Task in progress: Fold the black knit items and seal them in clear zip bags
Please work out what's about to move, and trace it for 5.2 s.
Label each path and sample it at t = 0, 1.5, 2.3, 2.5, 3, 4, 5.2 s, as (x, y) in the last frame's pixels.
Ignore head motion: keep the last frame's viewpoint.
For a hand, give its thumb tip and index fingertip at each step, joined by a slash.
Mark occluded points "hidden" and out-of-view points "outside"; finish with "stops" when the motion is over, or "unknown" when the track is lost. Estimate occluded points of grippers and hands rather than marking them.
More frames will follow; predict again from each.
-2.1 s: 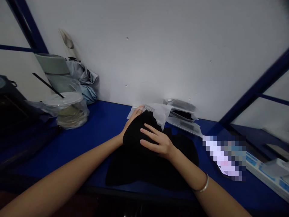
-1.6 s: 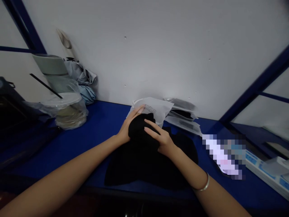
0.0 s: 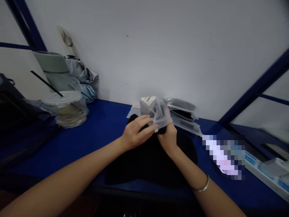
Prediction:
black knit item: (154, 122) (156, 126) (155, 123) (155, 127) (153, 129) (151, 130) (154, 129)
clear zip bag: (154, 113) (160, 114) (159, 117) (161, 120) (162, 123) (157, 124) (157, 124)
left hand: (152, 131)/(156, 127) (152, 132)/(148, 141) (154, 135)/(153, 142) (152, 131)/(147, 142) (151, 133)/(155, 118) (147, 133)/(150, 117) (146, 133)/(156, 122)
right hand: (158, 126)/(161, 112) (157, 126)/(153, 114) (158, 125)/(153, 112) (158, 127)/(152, 116) (158, 130)/(152, 119) (159, 132)/(152, 119) (162, 132)/(157, 119)

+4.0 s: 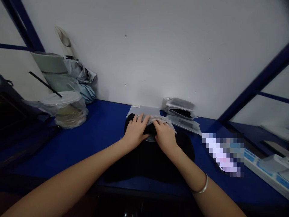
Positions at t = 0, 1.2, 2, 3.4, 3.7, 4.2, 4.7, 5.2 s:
black knit item: (151, 129) (154, 128) (149, 127) (152, 116) (152, 121) (151, 120) (152, 121) (150, 119)
clear zip bag: (157, 123) (157, 123) (154, 121) (151, 118) (152, 119) (151, 119) (151, 121) (148, 119)
left hand: (147, 132)/(150, 116) (146, 133)/(156, 121) (145, 127)/(149, 121) (144, 119)/(146, 113) (151, 126)/(156, 115) (150, 125)/(152, 121) (147, 124)/(154, 119) (152, 127)/(154, 121)
right hand: (159, 131)/(152, 119) (162, 131)/(157, 118) (153, 127)/(148, 124) (160, 121)/(160, 122) (153, 127)/(150, 124) (155, 126)/(153, 125) (161, 123)/(157, 122) (157, 125)/(153, 125)

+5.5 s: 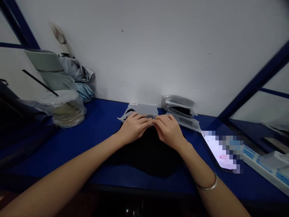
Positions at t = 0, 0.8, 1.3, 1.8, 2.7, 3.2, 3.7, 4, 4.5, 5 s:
black knit item: (147, 118) (144, 117) (144, 118) (148, 118) (198, 92) (185, 98) stops
clear zip bag: (145, 118) (142, 117) (142, 118) (145, 118) (200, 89) (187, 96) (186, 97) (185, 96) (184, 96) (183, 95)
left hand: (149, 125)/(153, 122) (150, 124)/(153, 120) (147, 122)/(150, 119) (147, 123)/(146, 117) (150, 128)/(160, 125) (149, 129)/(158, 125) (150, 130)/(158, 126) stops
right hand: (156, 124)/(152, 123) (156, 125)/(151, 123) (164, 120)/(161, 120) (160, 124)/(156, 117) (202, 109)/(205, 96) (189, 110)/(191, 100) (195, 110)/(193, 104) (189, 110)/(192, 101) (186, 110)/(191, 102) (178, 112)/(184, 101)

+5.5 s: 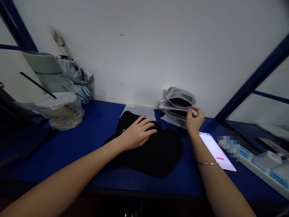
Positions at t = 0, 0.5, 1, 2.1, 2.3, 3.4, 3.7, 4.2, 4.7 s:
black knit item: (146, 148) (149, 145) (147, 134) (151, 132) (151, 132) (149, 130) (147, 131) (146, 132) (142, 132)
left hand: (149, 134)/(157, 131) (143, 167)/(143, 153) (140, 147)/(138, 150) (132, 115)/(132, 113) (130, 113)/(131, 110) (129, 122)/(124, 116) (127, 124)/(121, 118) (130, 121)/(128, 119) (134, 126)/(136, 115)
right hand: (190, 110)/(190, 107) (163, 121)/(167, 123) (156, 164)/(156, 152) (170, 138)/(172, 138) (168, 140)/(174, 139) (169, 135)/(175, 134) (168, 135)/(175, 132) (170, 119)/(171, 114) (159, 129)/(152, 124)

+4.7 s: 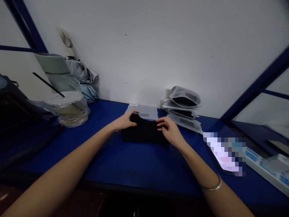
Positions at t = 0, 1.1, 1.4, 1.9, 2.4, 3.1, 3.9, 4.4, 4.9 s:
black knit item: (145, 131) (148, 129) (146, 128) (144, 133) (147, 131) (148, 128) (148, 124) (144, 121) (149, 111)
clear zip bag: (143, 112) (143, 112) (143, 112) (143, 112) (143, 108) (143, 106) (144, 105) (147, 99) (144, 98)
left hand: (137, 125)/(139, 113) (150, 119)/(148, 119) (147, 121)/(145, 119) (146, 122)/(148, 117) (134, 115)/(137, 111) (135, 117)/(135, 117) (133, 118)/(140, 114) (137, 116)/(141, 109) (135, 118)/(140, 107)
right hand: (162, 128)/(155, 123) (151, 131)/(148, 116) (151, 134)/(141, 125) (153, 136)/(142, 123) (153, 132)/(145, 123) (155, 131)/(148, 119) (154, 126)/(148, 116) (151, 126)/(143, 120) (152, 117)/(149, 108)

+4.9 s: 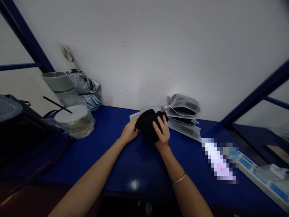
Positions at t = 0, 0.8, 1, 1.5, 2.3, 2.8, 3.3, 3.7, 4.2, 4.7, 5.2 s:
black knit item: (150, 125) (139, 131) (139, 131) (144, 130) (150, 127) (147, 127) (143, 121) (143, 121) (145, 121) (138, 121) (138, 121)
clear zip bag: (145, 113) (147, 115) (146, 115) (145, 116) (153, 126) (146, 122) (142, 120) (141, 121) (144, 121) (137, 120) (137, 120)
left hand: (137, 127)/(142, 117) (137, 125)/(140, 119) (137, 124)/(140, 117) (138, 129)/(143, 118) (149, 144)/(155, 132) (140, 127)/(146, 123) (129, 119)/(133, 120) (125, 118)/(126, 119) (126, 119)/(129, 118) (143, 128)/(147, 124) (143, 129)/(146, 128)
right hand: (153, 130)/(150, 123) (144, 133)/(139, 125) (144, 133)/(138, 126) (150, 131)/(146, 121) (153, 128)/(155, 120) (150, 130)/(149, 122) (152, 128)/(149, 122) (157, 125)/(156, 120) (160, 125)/(159, 123) (151, 129)/(148, 127) (150, 130)/(146, 130)

